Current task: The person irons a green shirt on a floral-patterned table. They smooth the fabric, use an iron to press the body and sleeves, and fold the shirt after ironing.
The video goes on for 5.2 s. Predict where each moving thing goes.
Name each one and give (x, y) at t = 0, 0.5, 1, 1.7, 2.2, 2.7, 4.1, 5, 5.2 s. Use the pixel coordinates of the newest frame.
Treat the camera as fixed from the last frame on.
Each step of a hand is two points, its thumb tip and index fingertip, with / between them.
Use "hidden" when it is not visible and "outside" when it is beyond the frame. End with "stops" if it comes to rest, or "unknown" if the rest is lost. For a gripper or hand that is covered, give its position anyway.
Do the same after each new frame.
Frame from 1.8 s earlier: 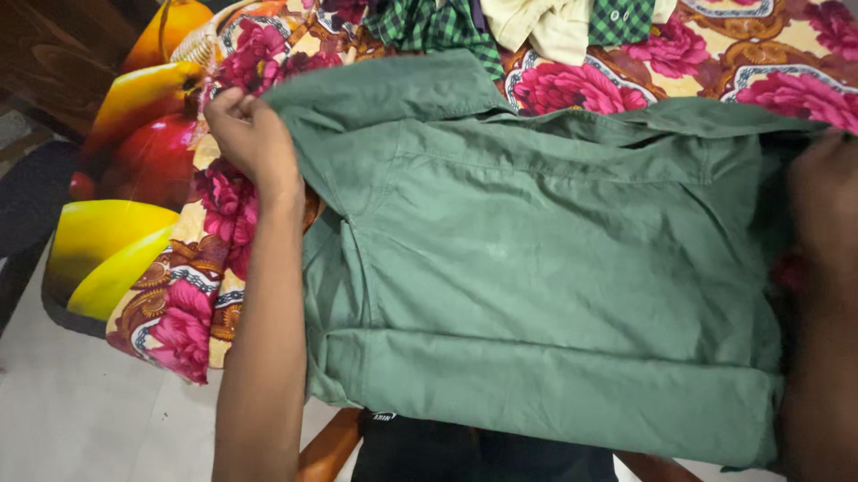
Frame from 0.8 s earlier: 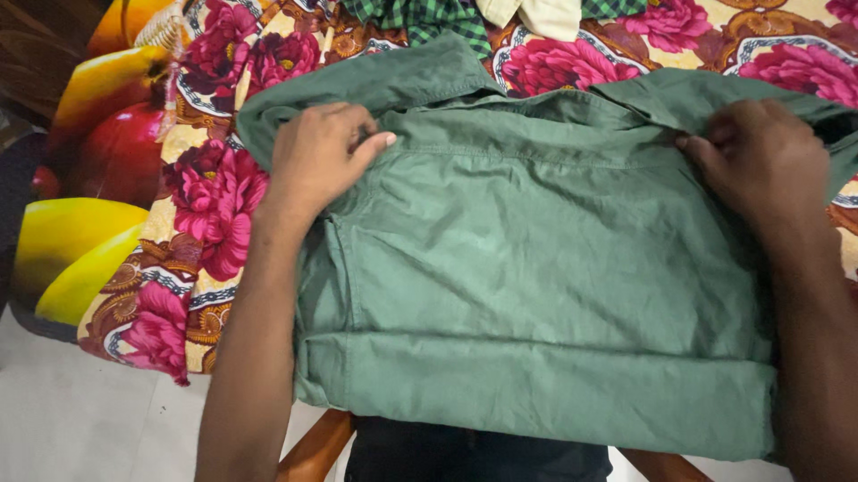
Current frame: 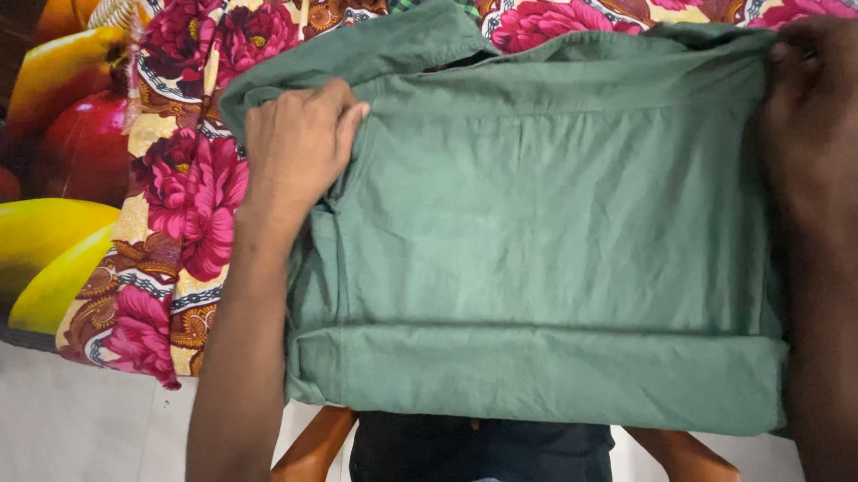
white and black iron: hidden hidden hidden hidden hidden outside outside (631, 290) (612, 283)
left hand: (364, 108)/(342, 112) (365, 90)/(342, 96) (498, 260)/(514, 140) (488, 254)/(504, 139) (485, 251)/(497, 139) (487, 246)/(503, 134) (810, 447)/outside (500, 409)/(474, 312) (500, 395)/(465, 313)
right hand: (793, 79)/(789, 66) (750, 79)/(753, 58) (565, 233)/(551, 139) (572, 221)/(561, 124) (569, 205)/(564, 117) (578, 200)/(572, 114) outside (629, 285)/(706, 259) (609, 286)/(676, 257)

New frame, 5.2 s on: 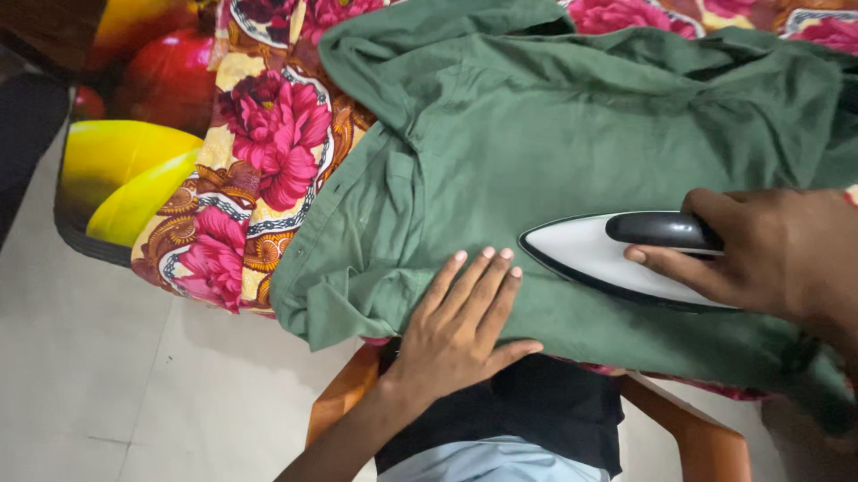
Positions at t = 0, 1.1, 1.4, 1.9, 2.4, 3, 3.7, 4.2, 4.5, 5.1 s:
white and black iron: (643, 257) (620, 149) (692, 171) (702, 255) (624, 274) (583, 185) (695, 160) (737, 181) (845, 200) outside
left hand: (538, 348)/(512, 273) (523, 350)/(505, 294) (514, 341)/(495, 287) (513, 323)/(473, 258) (498, 316)/(442, 237) (497, 318)/(441, 241) (497, 317)/(440, 243) (495, 307)/(445, 238) (492, 305)/(446, 240) (655, 385)/(632, 277)
right hand: (640, 261)/(699, 240) (587, 102)/(663, 103) (676, 127)/(758, 154) (710, 273)/(755, 248) (612, 308)/(659, 265) (535, 152)/(609, 142) (661, 103)/(734, 126) (748, 165)/(798, 161) outside outside

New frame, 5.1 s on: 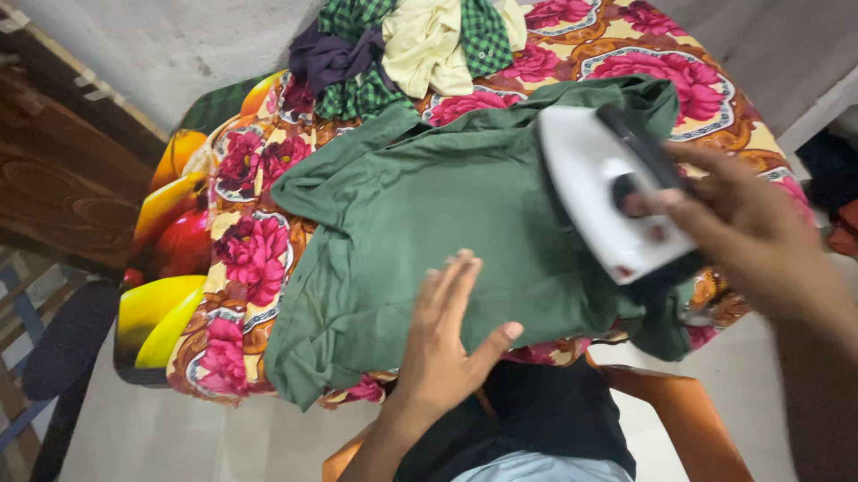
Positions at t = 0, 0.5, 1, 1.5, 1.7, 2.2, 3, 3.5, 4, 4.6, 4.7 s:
white and black iron: (619, 198) (486, 246) (486, 239) (445, 222) (439, 205) (461, 187) (430, 178) (487, 195) (455, 216) (488, 213) (486, 215)
left hand: (514, 329)/(471, 260) (493, 238)/(469, 205) (529, 276)/(462, 206) (422, 251)/(424, 197) (403, 228)/(419, 178) (426, 192)/(447, 156) (394, 173)/(413, 143) (453, 191)/(475, 160) (426, 205)/(447, 181) (461, 205)/(479, 177) (458, 207)/(477, 180)
right hand: (665, 204)/(659, 155) (486, 242)/(474, 206) (576, 162)/(603, 153) (597, 137)/(617, 150) (584, 159)/(603, 158) (592, 146)/(608, 154) (593, 144)/(608, 151) (591, 141)/(606, 148) (608, 181)/(633, 173) (676, 229)/(681, 223) (679, 228)/(686, 224)

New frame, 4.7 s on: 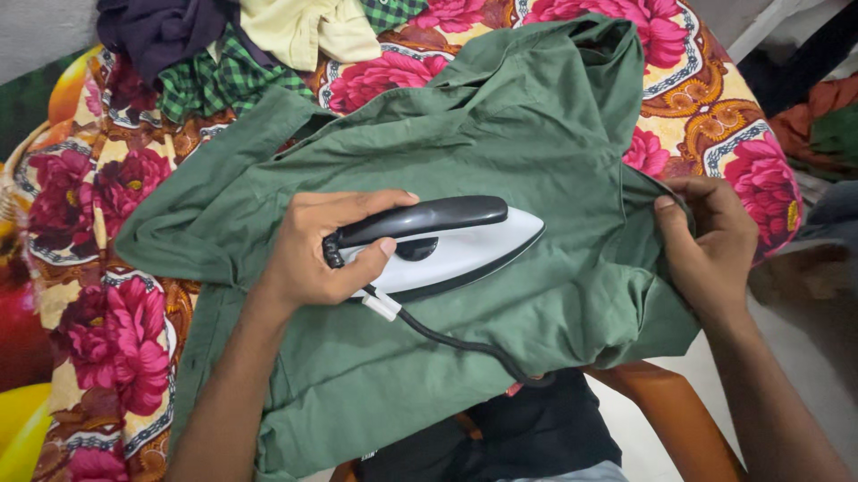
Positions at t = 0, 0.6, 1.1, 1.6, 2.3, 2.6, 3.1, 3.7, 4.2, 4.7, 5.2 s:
green shirt: (422, 261) (435, 259) (423, 263) (432, 248) (445, 264) (447, 265) (437, 272) (438, 248) (453, 244) (445, 253) (397, 292)
white and black iron: (426, 249) (428, 249) (430, 244) (433, 239) (496, 220) (411, 268) (417, 253) (421, 225) (485, 161) (412, 237) (352, 335)
left hand: (385, 244)/(403, 201) (389, 239)/(409, 199) (388, 238)/(406, 198) (394, 231)/(410, 189) (461, 204)/(477, 166) (367, 261)/(380, 221) (385, 248)/(381, 209) (394, 225)/(386, 183) (465, 146)/(455, 112) (401, 243)/(369, 206) (307, 310)/(265, 262)
right hand: (663, 200)/(670, 192) (687, 167)/(694, 162) (647, 173)/(671, 143) (673, 129)/(682, 140) (670, 125)/(684, 137) (676, 124)/(690, 134) (582, 77)/(595, 58) (579, 21)/(589, 21) (573, 11)/(583, 4) (575, 24)/(582, 12) (479, 119)/(477, 109)

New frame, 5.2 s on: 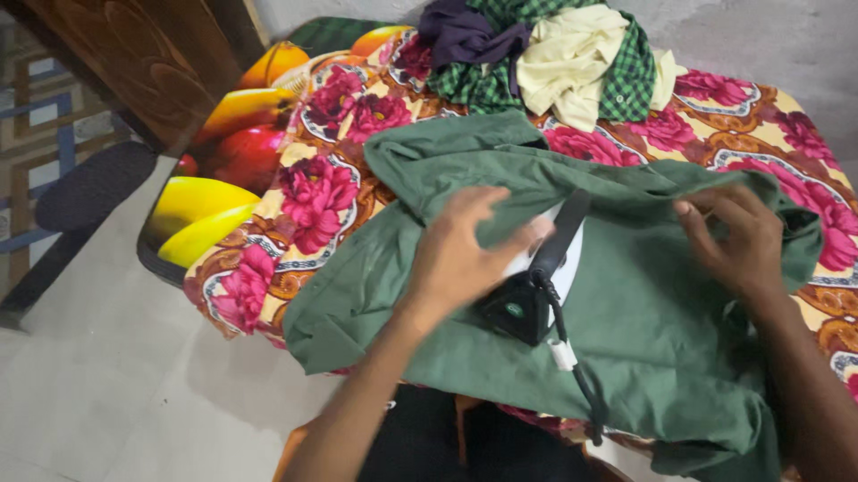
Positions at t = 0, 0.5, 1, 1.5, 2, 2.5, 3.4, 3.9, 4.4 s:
green shirt: (550, 281) (561, 259) (542, 268) (540, 264) (546, 259) (547, 269) (564, 278) (562, 261) (578, 298)
white and black iron: (539, 274) (537, 245) (525, 262) (509, 271) (483, 236) (470, 246) (479, 237) (615, 261) (647, 300)
left hand: (541, 234)/(508, 196) (455, 162)/(446, 152) (447, 155)/(443, 152) (448, 151)/(445, 148) (449, 146)/(446, 146) (447, 149)/(444, 147) (448, 158)/(445, 153) (449, 147)/(446, 141) (517, 206)/(513, 193)
right hand: (681, 209)/(681, 202) (590, 212)/(573, 242) (571, 238)/(570, 257) (561, 310)/(554, 233) (528, 276)/(521, 224) (509, 272)/(501, 222) (497, 248)/(495, 205) (641, 279)/(653, 234) (663, 319)/(684, 278)

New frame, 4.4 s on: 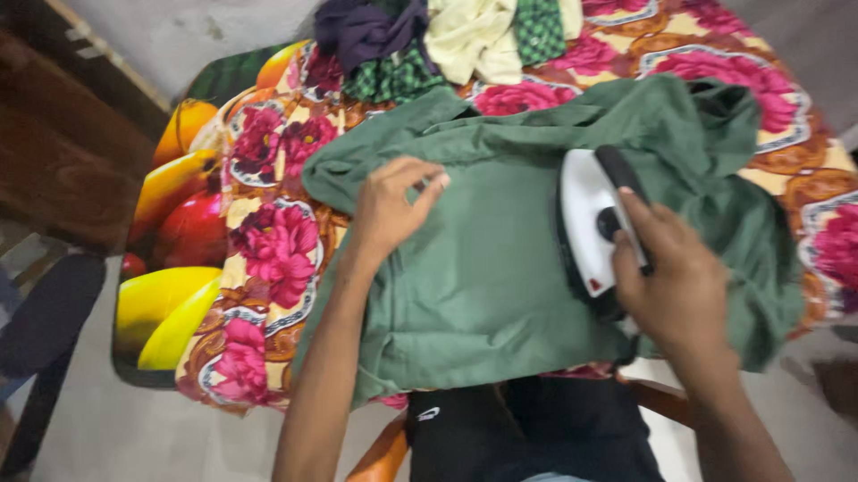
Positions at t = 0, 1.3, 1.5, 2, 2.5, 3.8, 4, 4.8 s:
green shirt: (536, 234) (536, 234) (536, 234) (536, 234) (531, 248) (540, 273) (537, 271) (528, 263)
white and black iron: (601, 230) outside outside (822, 201) (822, 201) (822, 201) (822, 201) hidden
left hand: (449, 182)/(441, 171) outside outside (615, 383)/(619, 304) (420, 388)/(410, 343) (379, 326)/(362, 306) (396, 287)/(369, 266) (428, 203)/(402, 201)
right hand: (622, 241)/(626, 194) (833, 237)/outside (840, 230)/outside (775, 312)/(853, 290) (727, 332)/(707, 299) (719, 279)/(728, 259) (683, 257)/(705, 231) (598, 185)/(603, 164)

